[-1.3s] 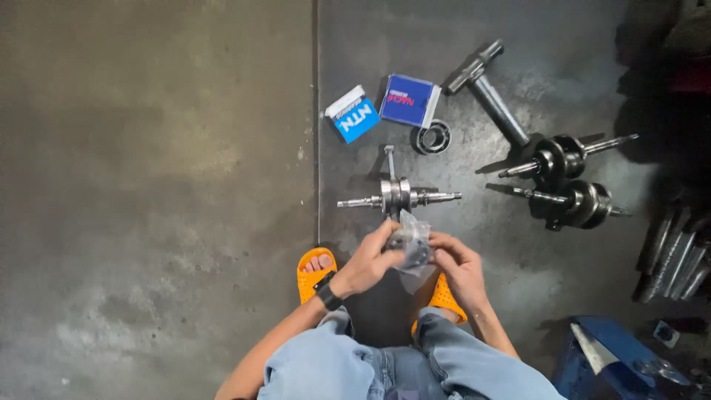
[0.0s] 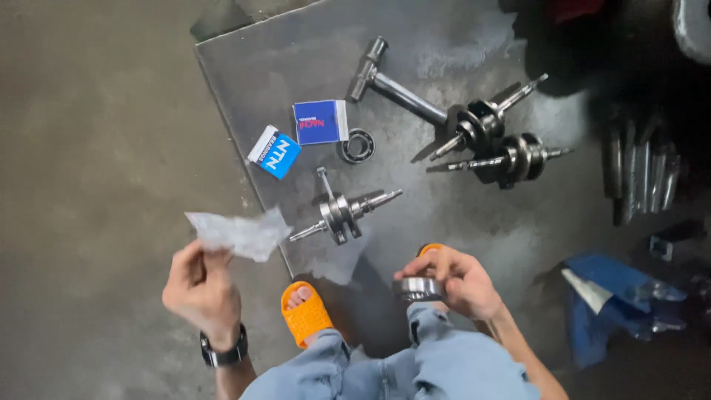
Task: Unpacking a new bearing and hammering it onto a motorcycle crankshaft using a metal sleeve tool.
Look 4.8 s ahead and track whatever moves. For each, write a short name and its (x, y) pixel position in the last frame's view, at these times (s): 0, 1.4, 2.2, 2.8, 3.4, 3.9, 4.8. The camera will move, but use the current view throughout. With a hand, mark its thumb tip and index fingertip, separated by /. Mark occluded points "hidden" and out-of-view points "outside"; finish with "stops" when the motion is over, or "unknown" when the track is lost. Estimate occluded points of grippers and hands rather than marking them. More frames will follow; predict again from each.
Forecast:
large steel ball bearing: (419, 290) (438, 189) hidden hidden outside (513, 16) (442, 203)
clear plastic wrapper: (242, 233) (443, 163) (356, 174) (368, 185) hidden hidden hidden
dark blue NACHI bearing box: (320, 122) (320, 122) (338, 183) (360, 204) outside hidden hidden
left hand: (213, 245)/(211, 243) (325, 164)/(333, 95) (351, 205)/(344, 169) (357, 222)/(356, 184) (338, 216)/(320, 172) unknown
right hand: (448, 283)/(441, 282) (441, 173)/(440, 176) (362, 198)/(358, 181) (372, 255)/(371, 213) outside (509, 19)/outside (470, 183)/(436, 179)

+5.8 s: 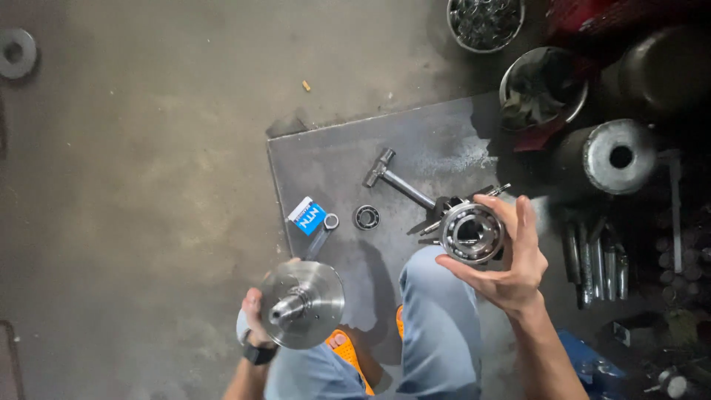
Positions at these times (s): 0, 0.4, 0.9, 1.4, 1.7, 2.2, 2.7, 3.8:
large steel ball bearing: (472, 233) (474, 272) outside (368, 375) (369, 375) (386, 371) outside (338, 338)
shiny crankshaft with connecting rod: (302, 303) (330, 322) (364, 334) (363, 355) (363, 357) (372, 358) (358, 379) (346, 321)
left hand: (260, 292)/(288, 267) (287, 316)/(309, 312) (333, 323)/(356, 310) (329, 348)/(359, 334) (328, 351)/(352, 341) (349, 352)/(363, 332) outside/(350, 357) (359, 339)/(319, 305)
right hand: (436, 254)/(526, 204) (437, 299)/(532, 244) outside/(414, 349) outside/(356, 350) outside/(353, 353) (383, 307)/(361, 289) (341, 386)/(348, 356) (317, 253)/(334, 267)

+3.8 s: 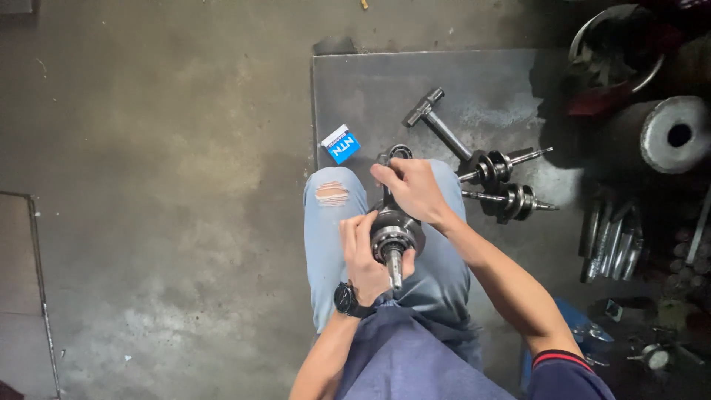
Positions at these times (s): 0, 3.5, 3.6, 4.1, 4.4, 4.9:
large steel ball bearing: (392, 243) hidden (273, 296) (371, 236) stops
shiny crankshaft with connecting rod: (396, 233) hidden (285, 282) (373, 231) stops
steel hammer: (438, 126) (438, 126) (438, 126) (438, 126) (438, 126) (430, 111)
dark metal driver tool: hidden hidden hidden (603, 201) (440, 117) (230, 245)
right hand: (376, 166)/(388, 184) (626, 214)/(631, 213) (634, 217)/(648, 219) (621, 201)/(631, 207) (517, 84)/(507, 86) (448, 142)/(457, 131)

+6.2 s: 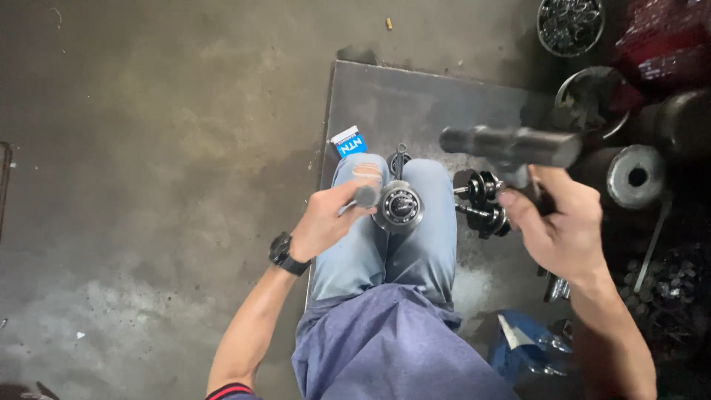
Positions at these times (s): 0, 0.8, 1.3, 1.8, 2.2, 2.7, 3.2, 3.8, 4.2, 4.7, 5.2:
steel hammer: (517, 161) (450, 219) (465, 208) (526, 220) (520, 220) (457, 217) (525, 212) (447, 232) (442, 229) (437, 231) (477, 216)
dark metal driver tool: (361, 199) (381, 204) (379, 199) (421, 201) (418, 201) (411, 206) (342, 195) (375, 201) (380, 204) (376, 202) (367, 198)
left hand: (371, 206)/(374, 191) (395, 212)/(403, 195) (392, 208)/(396, 190) (433, 215)/(436, 198) (429, 215)/(434, 198) (428, 216)/(434, 199) (376, 195)/(373, 188) (393, 212)/(387, 190) (398, 227)/(395, 184) (398, 226)/(388, 183) (380, 209)/(380, 185)
right hand: (505, 192)/(512, 180) (459, 240)/(461, 198) (468, 231)/(472, 208) (518, 245)/(533, 213) (518, 247)/(529, 218) (474, 239)/(473, 198) (518, 231)/(527, 221) (447, 244)/(449, 224) (446, 241)/(447, 216) (446, 245)/(445, 220) (473, 233)/(477, 233)

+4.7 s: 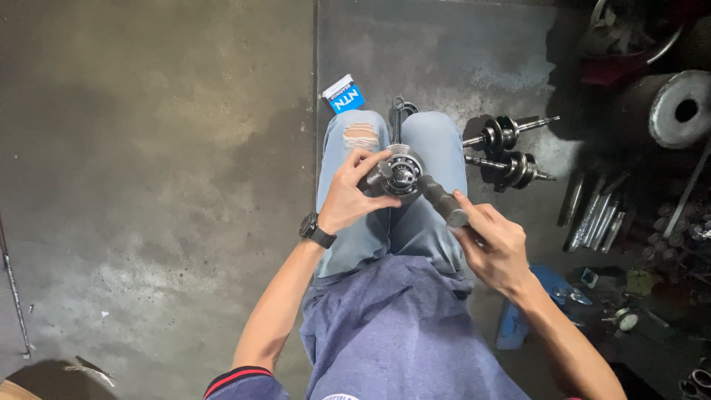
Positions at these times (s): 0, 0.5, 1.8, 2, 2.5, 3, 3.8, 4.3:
steel hammer: (448, 207) (495, 187) (505, 228) (553, 189) (501, 226) (457, 245) stops
dark metal driver tool: (375, 177) (362, 181) (365, 197) (362, 195) (344, 243) (521, 238) (453, 208) (453, 192)
left hand: (402, 202)/(389, 153) (378, 192)/(376, 164) (393, 209)/(373, 161) (385, 204)/(368, 173) (361, 252)/(360, 241) (519, 281)/(526, 247) (425, 198)/(416, 160) (424, 193)/(416, 156)
right hand: (458, 223)/(457, 195) (490, 209)/(495, 208) (494, 237)/(503, 195) (528, 208)/(533, 195) (486, 247)/(499, 232) (543, 243)/(521, 217) (435, 211)/(441, 195) (439, 201)/(443, 177)

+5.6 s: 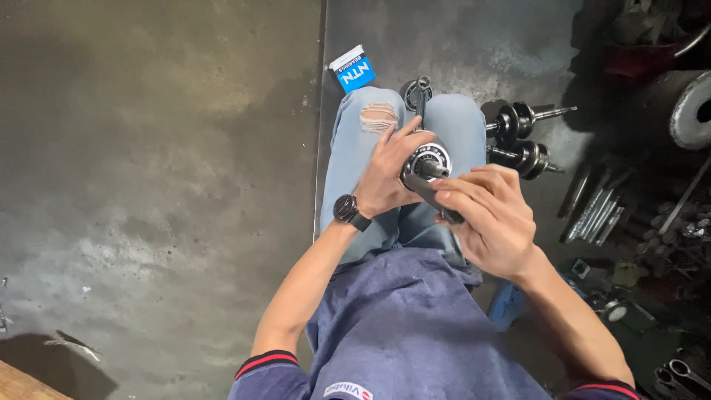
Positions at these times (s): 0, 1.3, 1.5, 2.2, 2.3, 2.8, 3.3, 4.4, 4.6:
dark metal driver tool: (431, 196) (421, 211) (420, 206) (476, 176) (461, 171) (444, 163) (485, 170) (466, 203) (458, 202)
right hand: (433, 212)/(438, 197) (422, 221)/(425, 205) (422, 218)/(422, 204) (481, 198)/(495, 180) (462, 185)/(474, 167) (438, 170)/(443, 149) (480, 175)/(491, 153) (466, 212)/(469, 197) (458, 210)/(460, 195)

